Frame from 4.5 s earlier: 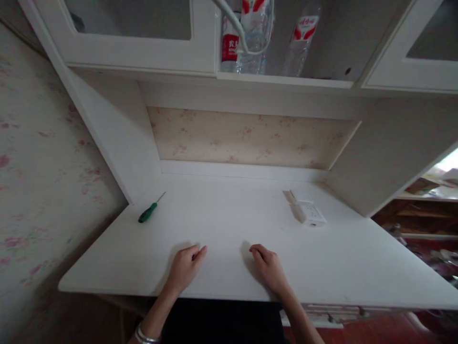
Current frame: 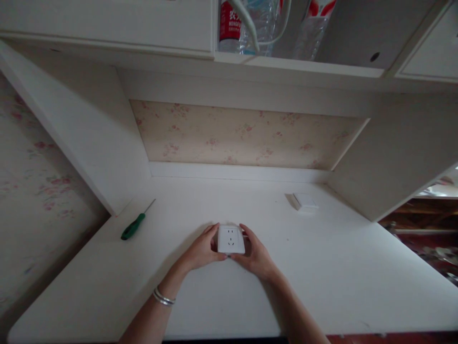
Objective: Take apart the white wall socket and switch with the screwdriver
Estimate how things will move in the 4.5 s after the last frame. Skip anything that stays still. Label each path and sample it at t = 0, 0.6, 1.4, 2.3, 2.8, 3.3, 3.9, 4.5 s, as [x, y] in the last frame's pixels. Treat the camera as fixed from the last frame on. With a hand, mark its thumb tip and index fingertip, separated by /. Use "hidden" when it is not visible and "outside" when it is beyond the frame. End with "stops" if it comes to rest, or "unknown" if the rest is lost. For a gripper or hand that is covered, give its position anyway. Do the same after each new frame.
green-handled screwdriver: [135, 224] [135, 224] [135, 224] [135, 224] [135, 224] [138, 222] [142, 220] [244, 259]
white socket cover frame: [230, 239] [232, 243] [233, 241] [201, 211] [174, 189] [167, 188] stops
left hand: [224, 258]/[220, 223] [225, 264]/[223, 228] [227, 262]/[226, 229] [204, 220]/[193, 206] [180, 194]/[163, 189] [164, 201]/[155, 195] [146, 223]/[141, 229] [243, 255]/[247, 257]
right hand: [234, 257]/[241, 226] [236, 260]/[241, 229] [236, 258]/[243, 227] [242, 246]/[246, 228] [246, 239]/[246, 230] unknown

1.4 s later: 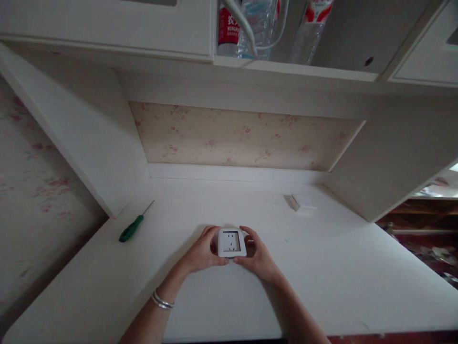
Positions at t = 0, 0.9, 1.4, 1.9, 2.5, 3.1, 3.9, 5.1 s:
green-handled screwdriver: [134, 226] [134, 226] [134, 226] [137, 224] [141, 222] [245, 262] [264, 223] [241, 219]
white socket cover frame: [232, 242] [200, 212] [173, 190] [166, 189] stops
left hand: [226, 264]/[225, 231] [203, 221]/[192, 207] [179, 196]/[162, 190] [163, 202]/[154, 197] [145, 225]/[140, 230] [242, 256]/[246, 258] [231, 261]/[225, 229] [230, 260]/[225, 230]
right hand: [236, 259]/[242, 229] [241, 247]/[245, 229] [245, 240]/[246, 231] unknown

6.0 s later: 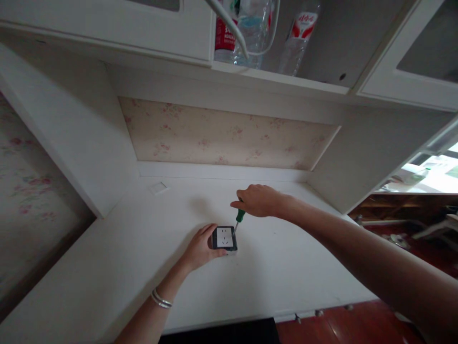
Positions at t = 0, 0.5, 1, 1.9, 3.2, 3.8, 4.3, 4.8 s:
right hand: [234, 206]/[240, 203] [235, 215]/[227, 206] [232, 205]/[235, 204] [235, 213]/[229, 203] [236, 217]/[230, 207] [242, 219]/[232, 210] [240, 221]/[236, 221] [239, 222]/[233, 215]

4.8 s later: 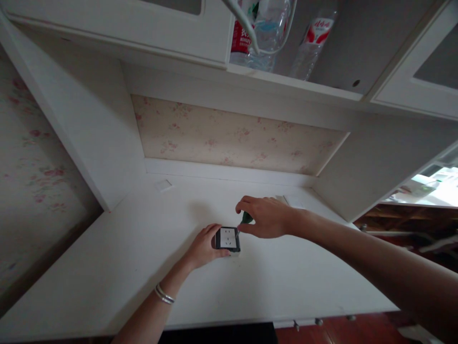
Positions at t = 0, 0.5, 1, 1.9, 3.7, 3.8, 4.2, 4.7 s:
green-handled screwdriver: [245, 220] [245, 222] [240, 212] [227, 221] [223, 220] [223, 220] [224, 217] [224, 216]
right hand: [246, 223]/[239, 215] [249, 221]/[239, 216] [243, 205]/[242, 208] [229, 213]/[228, 216] [218, 210]/[220, 211] [219, 209]/[218, 210] [225, 216]/[217, 212] [223, 214]/[217, 209]

